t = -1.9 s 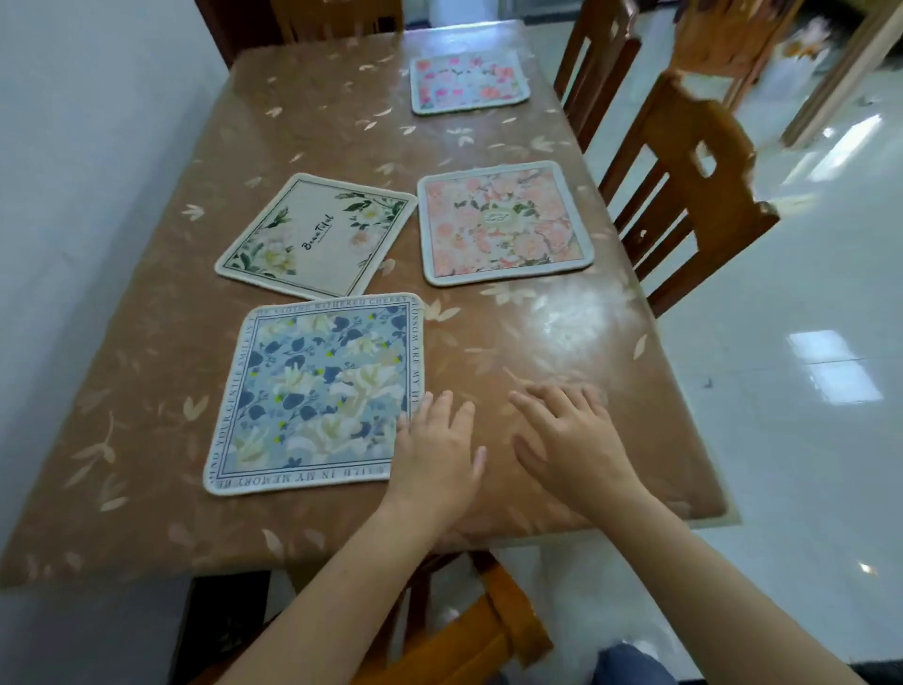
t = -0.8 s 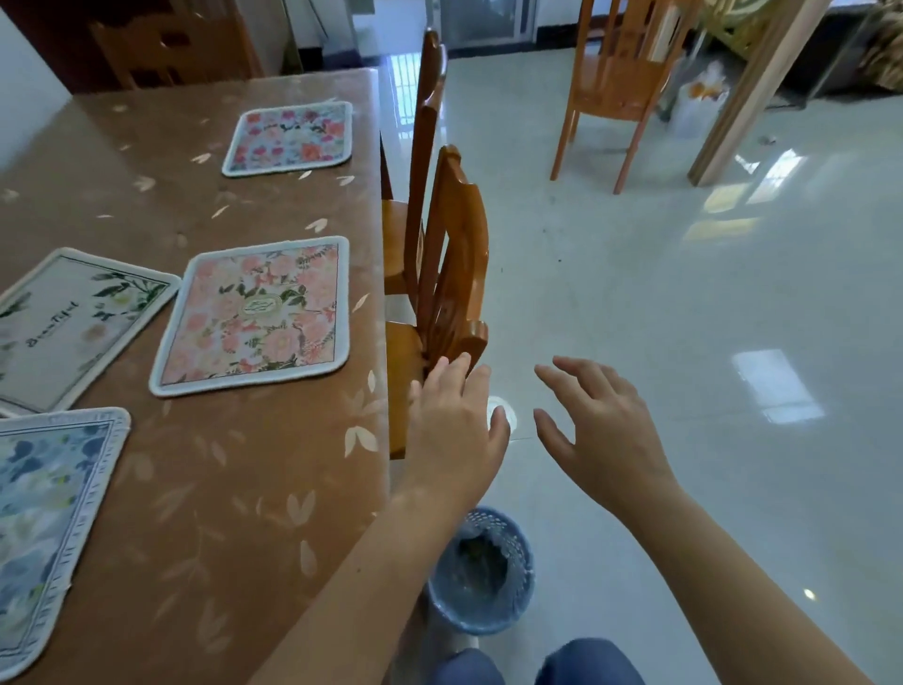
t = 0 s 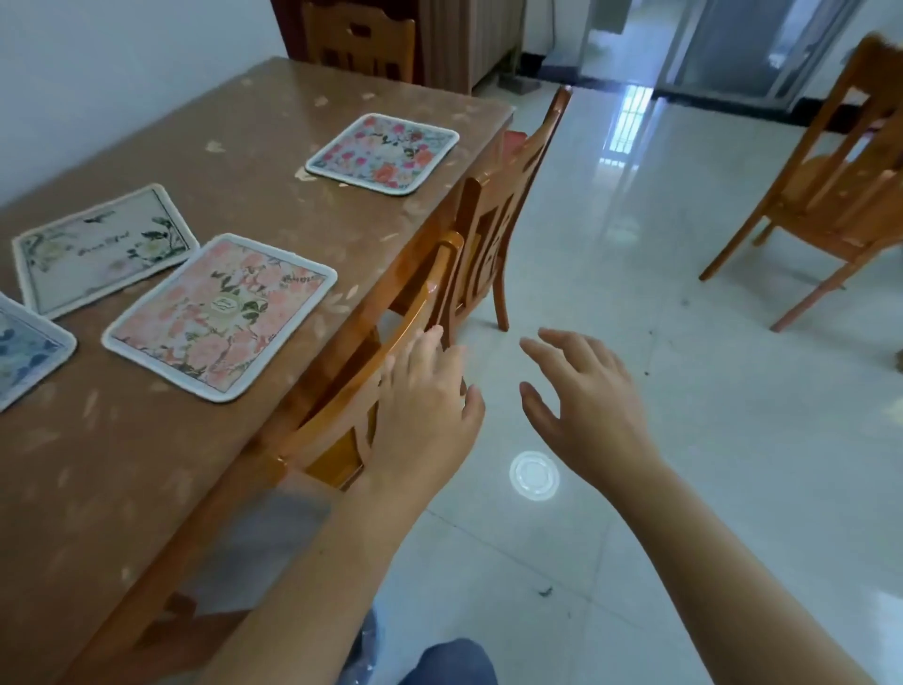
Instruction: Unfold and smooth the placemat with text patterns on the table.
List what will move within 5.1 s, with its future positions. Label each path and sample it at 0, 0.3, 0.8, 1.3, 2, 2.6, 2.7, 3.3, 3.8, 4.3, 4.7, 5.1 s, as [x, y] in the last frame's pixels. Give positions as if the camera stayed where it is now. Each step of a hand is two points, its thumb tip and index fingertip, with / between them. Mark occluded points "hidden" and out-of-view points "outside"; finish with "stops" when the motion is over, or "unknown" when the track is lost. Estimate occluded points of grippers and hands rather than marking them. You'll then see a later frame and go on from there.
cream floral placemat with 'Beautiful' text: [104, 247] [104, 247] [104, 247] [104, 247] [104, 247] [104, 247] [113, 247] [113, 242] [217, 202] [288, 166] stops
left hand: [477, 379]/[463, 341] [476, 264]/[458, 237] [402, 176]/[379, 159] [325, 166]/[299, 160] [230, 250]/[201, 251] [213, 262]/[186, 268] [213, 260]/[186, 269] [219, 266]/[192, 272] [263, 217]/[244, 214] [330, 187]/[307, 183] [360, 138]/[344, 131] [458, 99]/[438, 92]
right hand: [528, 389]/[531, 346] [509, 258]/[507, 232] [434, 157]/[418, 131] [352, 147]/[329, 133] [250, 225]/[225, 218] [202, 247]/[183, 242] [201, 246]/[185, 242] [193, 232]/[188, 235] [286, 157]/[277, 154] [367, 142]/[359, 137] [397, 118]/[385, 112] [472, 96]/[452, 80]

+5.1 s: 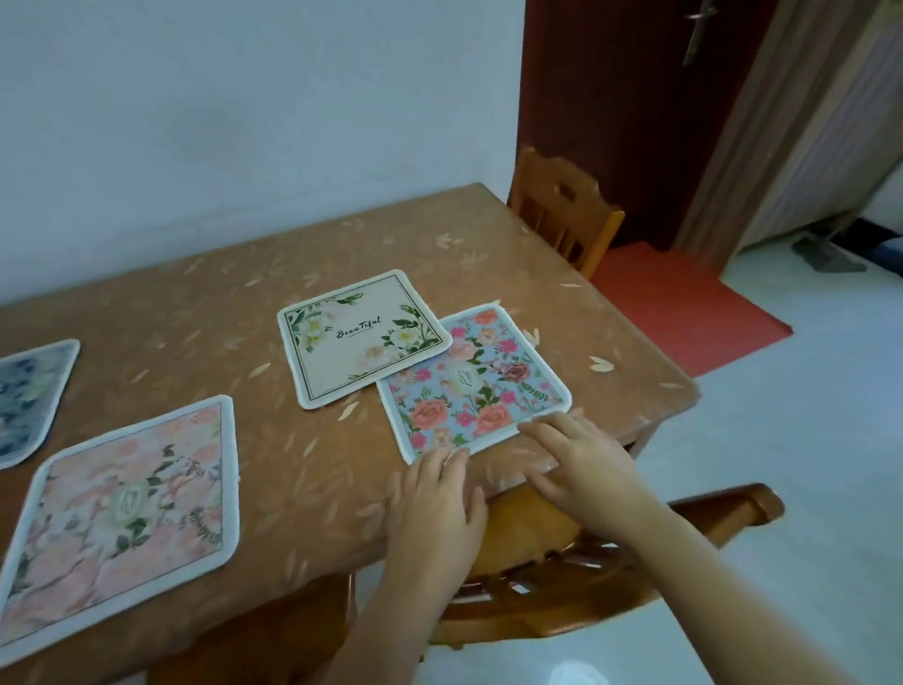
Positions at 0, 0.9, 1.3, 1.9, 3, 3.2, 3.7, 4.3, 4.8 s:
cream floral placemat with 'Beautiful' text: [360, 333] [360, 333] [360, 333] [360, 333] [360, 333] [360, 333] [364, 333] [373, 322] [414, 272]
left hand: [478, 473]/[466, 432] [782, 283]/[750, 257] [744, 192]/[720, 175] [653, 189]/[630, 177] [465, 268]/[446, 271] [445, 285]/[428, 293] [428, 316]/[411, 324] [433, 306]/[419, 312] [478, 259]/[465, 256]
right hand: [521, 466]/[512, 416] [801, 304]/[781, 275] [759, 200]/[741, 179] [656, 162]/[639, 148] [452, 247]/[436, 247] [440, 271]/[423, 274] [427, 307]/[411, 309] [423, 295]/[422, 295] [445, 244]/[443, 243]

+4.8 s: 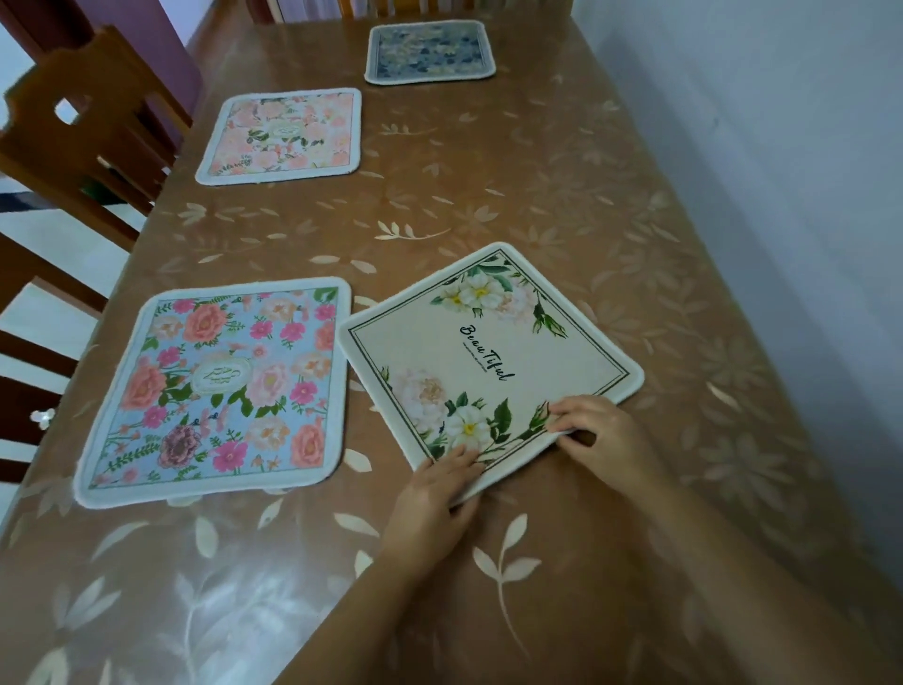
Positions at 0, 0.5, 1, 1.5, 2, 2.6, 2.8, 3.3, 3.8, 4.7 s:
cream floral placemat with 'Beautiful' text: [485, 360] [512, 394] [533, 396] [531, 393] [499, 429] [495, 435] [496, 430] [495, 430] [497, 428] [507, 451]
left hand: [475, 488]/[483, 459] [561, 539]/[563, 514] [511, 514]/[511, 473] [493, 504]/[501, 475] [500, 555]/[502, 543] [467, 582]/[446, 509] [456, 576]/[446, 522] [454, 583]/[449, 538] [432, 571]/[444, 555] [460, 624]/[457, 569]
right hand: [558, 439]/[550, 428] [584, 517]/[567, 504] [584, 530]/[567, 483] [546, 518]/[542, 493] [578, 542]/[564, 509] [569, 568]/[562, 500] [565, 565]/[560, 502] [563, 562]/[556, 499] [571, 558]/[563, 550] [594, 606]/[584, 556]

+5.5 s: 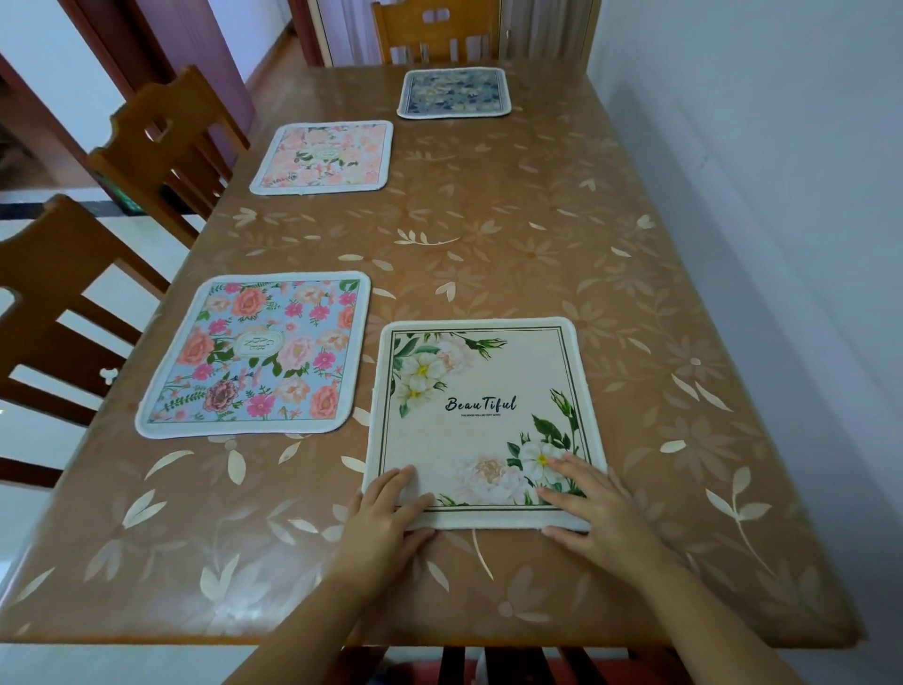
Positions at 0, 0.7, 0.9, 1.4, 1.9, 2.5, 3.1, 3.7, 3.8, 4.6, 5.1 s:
left hand: [423, 535]/[424, 502] [426, 526]/[422, 503] [425, 508]/[420, 503] [425, 505]/[420, 505] [426, 504]/[421, 506] [428, 508]/[421, 503] [428, 501]/[424, 502] [422, 528]/[422, 504] [414, 541]/[422, 505] [400, 523]/[406, 505] [401, 539]/[408, 521]
right hand: [544, 529]/[539, 490] [536, 527]/[531, 488] [532, 528]/[530, 488] [531, 528]/[530, 488] [532, 528]/[531, 488] [535, 524]/[534, 478] [538, 530]/[538, 486] [539, 523]/[536, 480] [538, 520]/[534, 477] [526, 518]/[521, 489] [537, 520]/[527, 505]

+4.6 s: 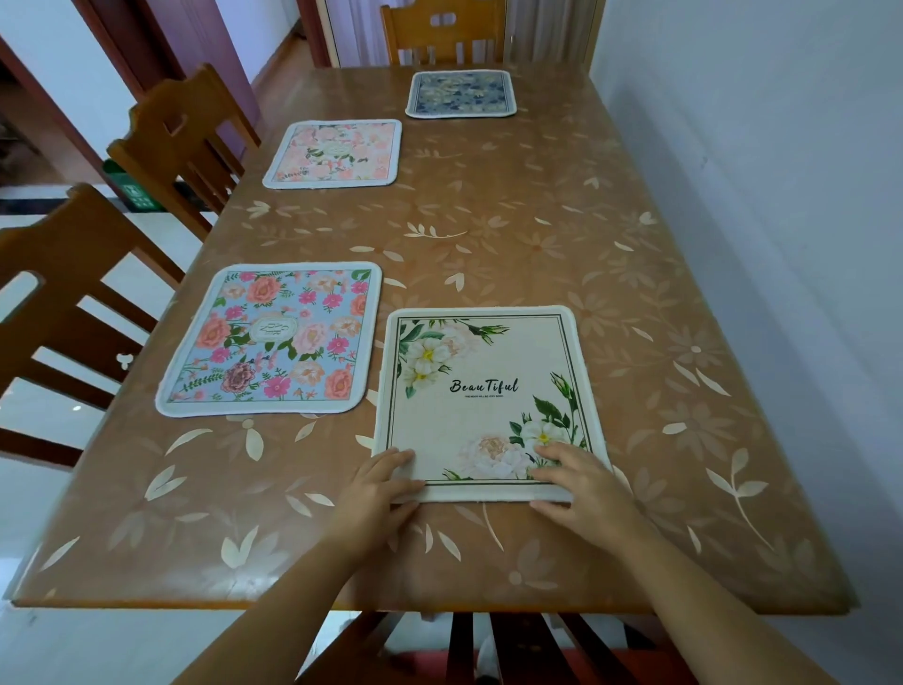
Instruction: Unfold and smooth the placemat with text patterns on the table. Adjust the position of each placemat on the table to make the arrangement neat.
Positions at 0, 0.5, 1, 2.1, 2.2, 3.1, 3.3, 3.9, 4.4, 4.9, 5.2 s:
left hand: [413, 498]/[419, 481] [414, 514]/[421, 496] [413, 494]/[416, 467] outside outside outside outside outside [90, 140]/[121, 125] [187, 254]/[229, 242] [209, 293]/[252, 285]
right hand: [534, 493]/[529, 466] [545, 495]/[536, 481] [506, 493]/[498, 465] outside outside outside outside outside/[2, 120] [78, 192]/[92, 180] [159, 310]/[186, 315] [182, 336]/[216, 349]

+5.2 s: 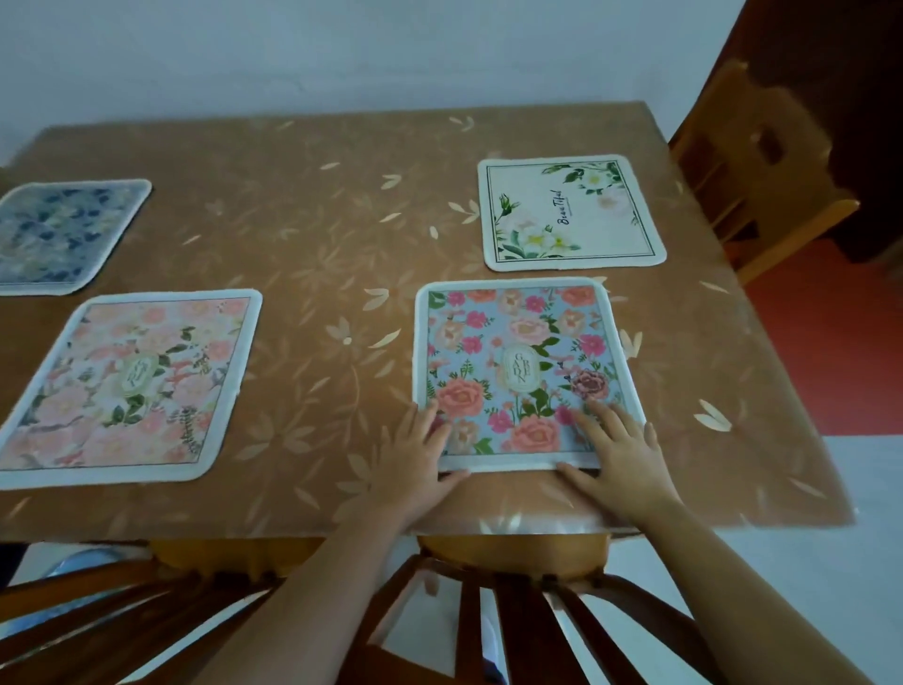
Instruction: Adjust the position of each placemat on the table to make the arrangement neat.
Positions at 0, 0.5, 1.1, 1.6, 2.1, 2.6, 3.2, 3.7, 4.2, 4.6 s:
light blue placemat with pink and red roses: [521, 369] [521, 369] [527, 369] [528, 367] [526, 367] [529, 376] [544, 372] stops
left hand: [470, 464]/[451, 415] [482, 469]/[473, 425] [492, 471]/[483, 434] [475, 470]/[479, 460] [473, 456]/[481, 448] [483, 488]/[484, 470] [447, 449]/[452, 411] [112, 414]/[117, 373] [7, 452]/[16, 409] [56, 472]/[66, 418]
right hand: [556, 458]/[572, 402] [548, 465]/[567, 407] [564, 468]/[580, 408] [574, 473]/[581, 429] [587, 468]/[582, 449] [586, 488]/[585, 449] [496, 414]/[504, 375] [195, 418]/[208, 368] [114, 457]/[145, 405] [137, 462]/[179, 405]

